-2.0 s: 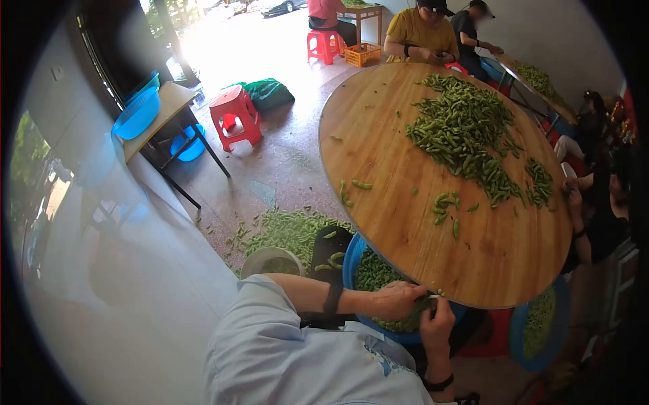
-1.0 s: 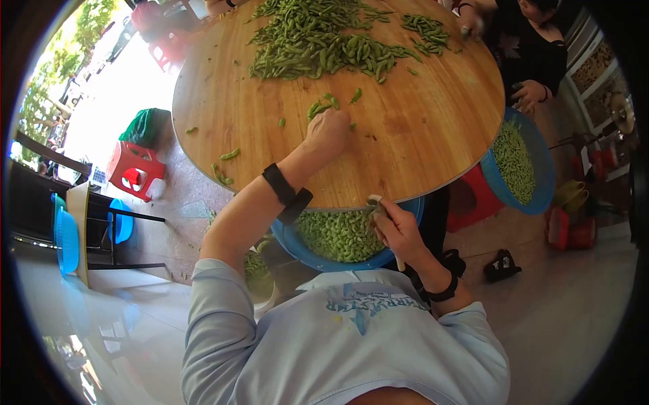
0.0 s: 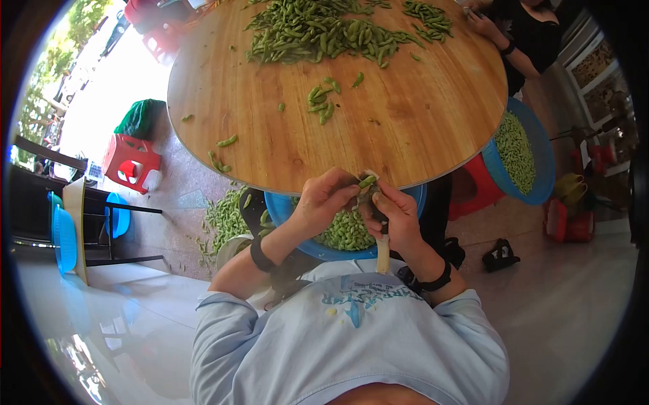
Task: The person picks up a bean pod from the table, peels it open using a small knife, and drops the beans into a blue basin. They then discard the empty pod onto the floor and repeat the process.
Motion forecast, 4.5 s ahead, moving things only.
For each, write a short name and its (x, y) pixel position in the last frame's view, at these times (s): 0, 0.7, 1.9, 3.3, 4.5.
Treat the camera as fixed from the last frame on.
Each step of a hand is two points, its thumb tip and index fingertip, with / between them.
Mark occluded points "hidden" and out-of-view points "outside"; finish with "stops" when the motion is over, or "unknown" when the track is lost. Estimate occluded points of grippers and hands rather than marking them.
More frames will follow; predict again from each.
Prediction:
small knife with cream handle: (383, 233) (384, 239) (376, 214) (385, 202) (387, 230)
green bean pod: (367, 182) (363, 185) (316, 216) hidden hidden
green bean pod: hidden hidden hidden (337, 111) (360, 178)
left hand: (354, 189)/(354, 189) (352, 195)/(356, 185) (318, 223)/(324, 210) (335, 110)/(340, 103) (357, 182)/(362, 168)
right hand: (380, 193)/(363, 181) (376, 192)/(363, 192) (358, 217)/(362, 202) (369, 205)/(370, 191) (380, 182)/(365, 181)

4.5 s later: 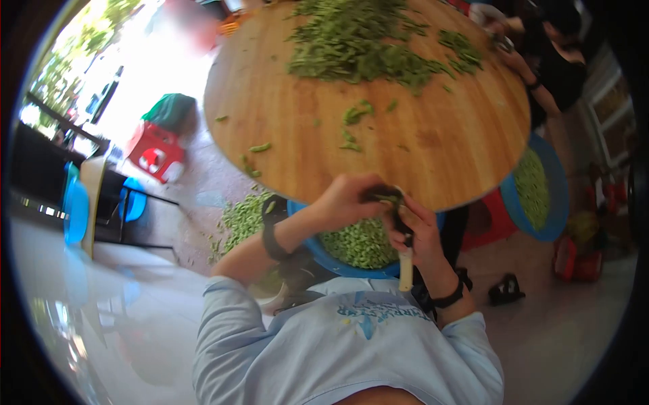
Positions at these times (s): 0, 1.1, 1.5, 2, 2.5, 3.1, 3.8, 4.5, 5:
small knife with cream handle: (406, 250) (416, 218) (406, 234) (411, 238) (396, 244) (421, 241) (403, 240) (403, 244) (400, 227)
green bean pod: (386, 199) (397, 221) (394, 224) (394, 228) hidden hidden hidden hidden hidden
green bean pod: hidden hidden hidden hidden hidden (382, 116) (391, 193) (395, 197) (389, 210)
left hand: (383, 203)/(389, 190) (383, 230)/(385, 223) (383, 229)/(391, 219) (382, 240)/(391, 222) (346, 146)/(338, 146) (375, 120)/(373, 107) (384, 196)/(383, 177) (386, 202)/(380, 178) (384, 204)/(387, 189)
right hand: (405, 206)/(391, 203) (406, 215)/(409, 206) (394, 228)/(401, 219) (400, 239)/(405, 229) (384, 246)/(386, 230) (423, 205)/(413, 188) (403, 205)/(390, 189) (404, 211)/(392, 190) (392, 221)/(392, 202)

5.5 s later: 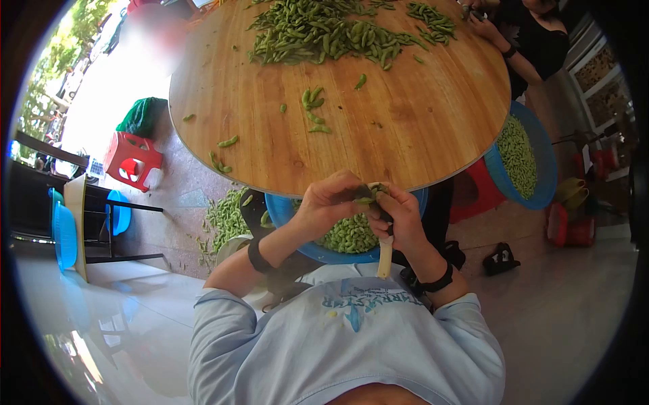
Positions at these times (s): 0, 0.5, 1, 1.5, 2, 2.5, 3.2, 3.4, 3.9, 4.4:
small knife with cream handle: (387, 238) (387, 236) (388, 238) (378, 224) (385, 212) (382, 217) (383, 231) (383, 230) (390, 236) (387, 238)
green bean pod: (369, 195) (365, 192) (366, 195) (364, 210) (358, 196) hidden hidden hidden hidden hidden
green bean pod: (319, 130) (319, 130) (319, 130) (319, 130) (319, 130) (321, 129) (364, 179) (364, 182) (367, 182) (360, 179)
left hand: (361, 205)/(367, 188) (356, 200)/(359, 197) (356, 199)/(359, 193) (355, 201)/(361, 202) (350, 203)/(353, 202) (315, 138)/(320, 130) (357, 181)/(360, 181) (356, 183)/(359, 183) (358, 192)/(358, 184) (354, 192)/(357, 187)
right hand: (381, 195)/(368, 190) (378, 205)/(364, 184) (378, 209)/(365, 186) (381, 213)/(370, 193) (367, 211)/(370, 190) (365, 216)/(359, 199) (377, 193)/(361, 174) (377, 194)/(361, 175) (383, 192)/(366, 187) (378, 196)/(362, 190)

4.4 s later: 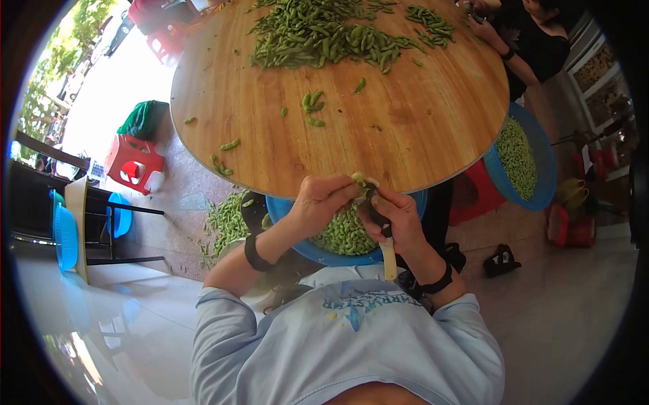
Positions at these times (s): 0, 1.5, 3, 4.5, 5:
small knife with cream handle: (386, 239) (373, 232) (382, 233) (386, 204) (383, 218)
green bean pod: (360, 181) (353, 216) hidden hidden hidden
green bean pod: (315, 123) (315, 123) (361, 184) (360, 196) (353, 192)
left hand: (354, 194)/(356, 189) (333, 239)/(342, 212) (354, 187)/(355, 187) (358, 200)/(357, 192) (354, 195)/(349, 186)
right hand: (378, 198)/(361, 192) (367, 232)/(365, 218) (372, 197)/(357, 180) (367, 200)/(371, 188) (360, 206)/(362, 194)

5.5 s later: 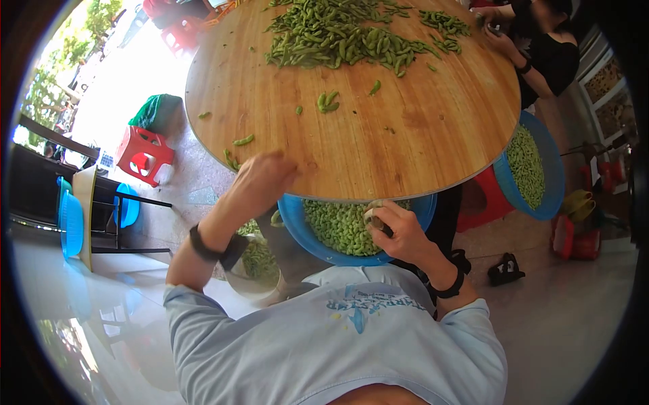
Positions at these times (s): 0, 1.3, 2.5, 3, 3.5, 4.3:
green bean pod: (331, 107) (374, 177) (372, 187) (371, 190) (373, 205) hidden
green bean pod: (321, 101) hidden hidden hidden hidden (371, 197)
left hand: (291, 177)/(290, 173) (362, 184)/(364, 179) (365, 193)/(369, 188) (362, 190)/(366, 185) (364, 208)/(369, 198) (371, 208)/(376, 197)
right hand: (372, 231)/(370, 218) (384, 192)/(369, 175) (382, 197)/(367, 182) (379, 202)/(366, 183) (381, 215)/(369, 197) (384, 207)/(380, 196)

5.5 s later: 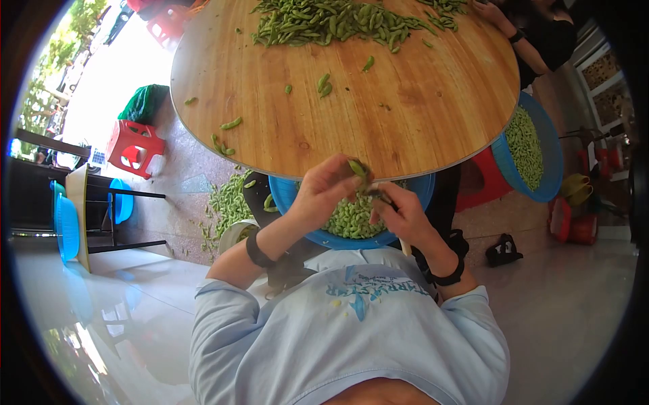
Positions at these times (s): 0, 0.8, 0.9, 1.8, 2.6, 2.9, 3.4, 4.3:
small knife with cream handle: (396, 221) (391, 236) (391, 234) (395, 231) (392, 203) (387, 213) (377, 246) (390, 221)
green bean pod: (357, 168) (370, 184) (371, 185) (370, 178) (366, 186) hidden hidden hidden
green bean pod: (326, 90) (326, 90) (326, 90) (326, 90) (326, 90) (326, 90) (326, 89) (370, 164)
left hand: (358, 179)/(364, 168) (362, 193)/(362, 193) (361, 193)/(361, 191) (354, 191)/(357, 181) (355, 200)/(356, 188) (297, 193)/(291, 187) (324, 93)/(319, 88) (362, 174)/(356, 153)
right hand: (378, 202)/(369, 192) (382, 194)/(363, 183) (380, 195)/(363, 187) (382, 181)/(370, 183) (373, 195)/(377, 178) (373, 211)/(373, 198) (368, 211)/(360, 216) (384, 178)/(366, 168)

